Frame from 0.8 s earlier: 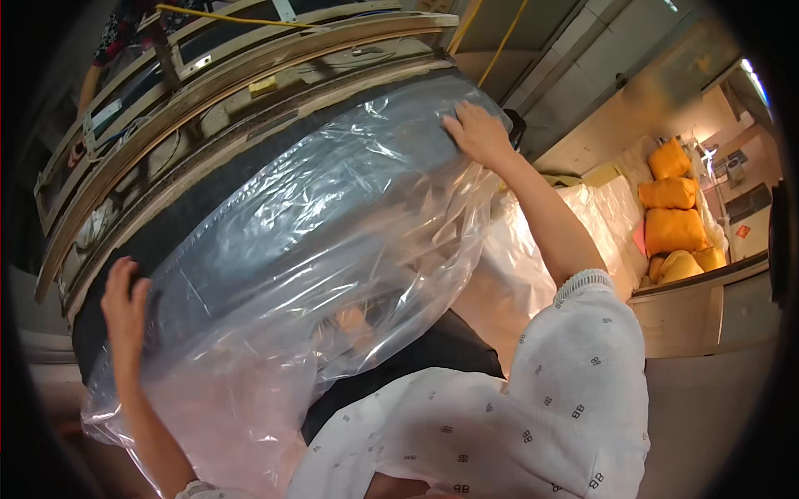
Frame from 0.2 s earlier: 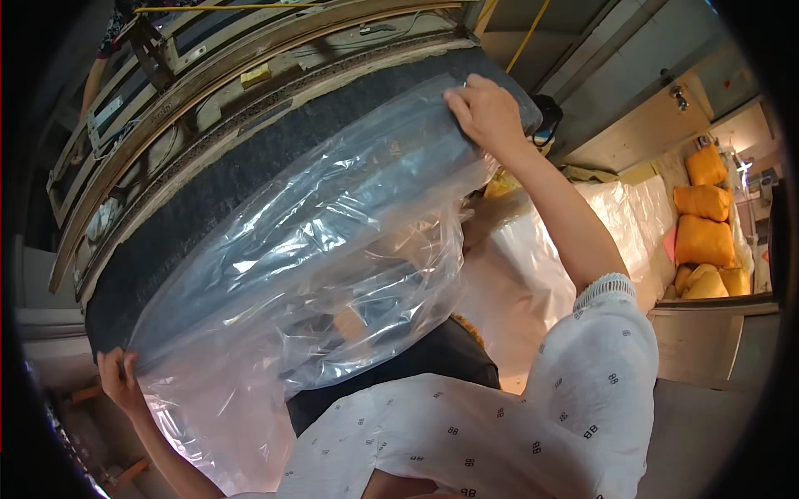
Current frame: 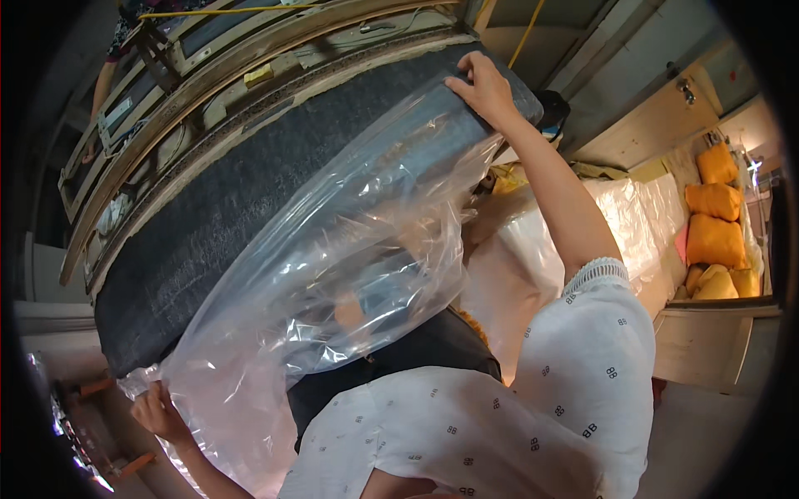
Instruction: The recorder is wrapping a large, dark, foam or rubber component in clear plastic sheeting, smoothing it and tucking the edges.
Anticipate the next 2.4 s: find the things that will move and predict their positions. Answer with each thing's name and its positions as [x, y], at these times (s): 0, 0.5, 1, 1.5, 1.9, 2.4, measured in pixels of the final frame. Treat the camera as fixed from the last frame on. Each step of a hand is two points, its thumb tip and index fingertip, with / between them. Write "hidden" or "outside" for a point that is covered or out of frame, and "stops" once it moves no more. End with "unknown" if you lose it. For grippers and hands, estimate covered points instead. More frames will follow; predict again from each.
large clear plastic sheet: [325, 281] [307, 278] [264, 262] [266, 257] [264, 254] [259, 282]
left hand: [157, 388]/[152, 385] [135, 374]/[136, 368] [105, 251]/[106, 252] [106, 250]/[106, 260] [100, 261]/[103, 262] [101, 322]/[87, 317]
right hand: [451, 83]/[460, 67] [440, 60]/[441, 58] [404, 43]/[409, 42] [404, 38]/[421, 33] [424, 21]/[436, 29] [384, 96]/[408, 74]

